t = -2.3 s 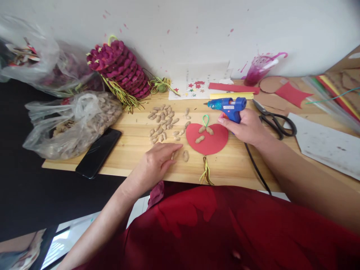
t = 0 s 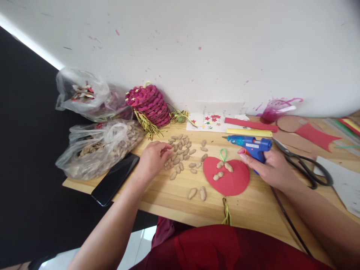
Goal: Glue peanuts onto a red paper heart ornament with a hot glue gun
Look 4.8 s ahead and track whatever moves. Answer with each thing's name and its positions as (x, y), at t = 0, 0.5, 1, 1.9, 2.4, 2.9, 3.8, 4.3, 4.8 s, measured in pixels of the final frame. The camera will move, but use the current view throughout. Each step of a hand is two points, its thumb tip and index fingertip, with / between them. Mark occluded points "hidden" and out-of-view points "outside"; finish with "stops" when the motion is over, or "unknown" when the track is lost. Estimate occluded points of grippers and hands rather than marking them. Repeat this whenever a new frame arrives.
peanut in shell: hidden (169, 148) (168, 185) (176, 183) stops
darker peanut in shell: hidden hidden hidden (177, 144) (161, 181) (165, 181) stops
peanut in shell: hidden hidden hidden hidden hidden hidden (171, 139) (169, 139) (158, 152)
left hand: (169, 150)/(171, 149) (172, 151)/(173, 147) (164, 186)/(169, 183) (180, 148)/(180, 143) (160, 184)/(162, 177) (175, 155)/(174, 157) (168, 140)/(169, 140) (165, 138)/(165, 139) (154, 149)/(155, 150)

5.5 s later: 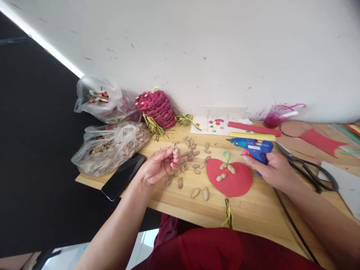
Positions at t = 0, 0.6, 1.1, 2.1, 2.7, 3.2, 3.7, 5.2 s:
peanut in shell: (175, 150) (176, 155) (159, 161) (161, 172) (162, 175) (166, 177) (166, 178) (169, 183)
left hand: (175, 151)/(174, 155) (175, 156)/(176, 160) (158, 163)/(158, 162) (159, 173)/(164, 170) (159, 175)/(163, 172) (164, 179)/(167, 175) (162, 181)/(168, 172) (166, 186)/(169, 181)

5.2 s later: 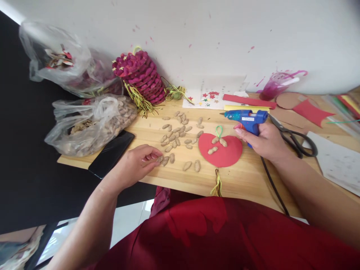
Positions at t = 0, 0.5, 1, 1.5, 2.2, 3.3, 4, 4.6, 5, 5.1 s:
left hand: (157, 161)/(161, 157) (160, 157)/(163, 157) (157, 140)/(161, 140) (161, 135)/(163, 131) (168, 146)/(168, 141) (177, 118)/(177, 122) (195, 133)/(204, 130) (186, 140)/(191, 139) (188, 134)/(193, 134) (189, 129)/(193, 129)

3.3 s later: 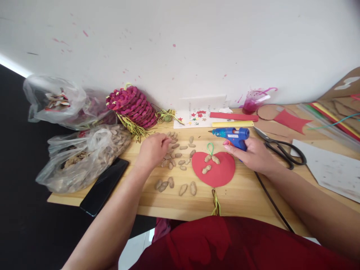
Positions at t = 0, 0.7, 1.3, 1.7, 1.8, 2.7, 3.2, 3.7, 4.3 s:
darker peanut in shell: (163, 186) (163, 186) (163, 186) (163, 186) (163, 186) (163, 186) (163, 186) (163, 186) (168, 181)
peanut in shell: hidden hidden hidden hidden hidden (185, 158) (180, 170) stops
left hand: (169, 140)/(169, 143) (188, 152)/(196, 149) (179, 162)/(184, 159) (181, 155)/(186, 154) (182, 150)/(185, 149) (179, 158)/(181, 158) (159, 172)/(160, 176) (158, 190)/(165, 181) (164, 184)/(166, 174)

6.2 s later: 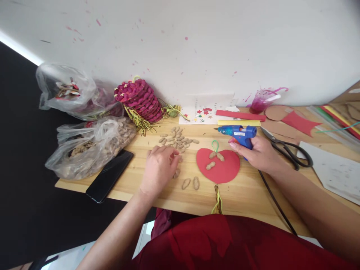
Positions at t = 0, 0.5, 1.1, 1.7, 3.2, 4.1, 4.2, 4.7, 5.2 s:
peanut in shell: hidden (188, 141) (194, 162) (187, 165) stops
peanut in shell: hidden hidden hidden hidden (167, 137) (166, 144) (166, 145) (173, 162) (190, 169)
left hand: (178, 155)/(178, 156) (181, 138)/(184, 140) (188, 158)/(192, 164) (185, 164)/(188, 163) (169, 139)/(171, 139) (166, 146)/(163, 151) (165, 148)/(162, 152) (175, 164)/(172, 162) (187, 171)/(186, 172)

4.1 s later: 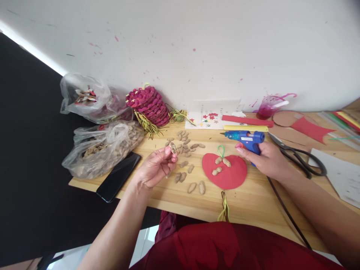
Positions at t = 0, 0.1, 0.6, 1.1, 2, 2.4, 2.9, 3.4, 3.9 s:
peanut in shell: (173, 148) (173, 148) (180, 165) (196, 173) (195, 171) (191, 168) stops
left hand: (173, 150)/(170, 154) (173, 151)/(170, 155) (182, 167)/(178, 165) (193, 175)/(192, 176) (194, 171)/(199, 169) (193, 170)/(194, 166) (173, 162)/(174, 160) (172, 161)/(177, 161) (182, 167)/(185, 165)

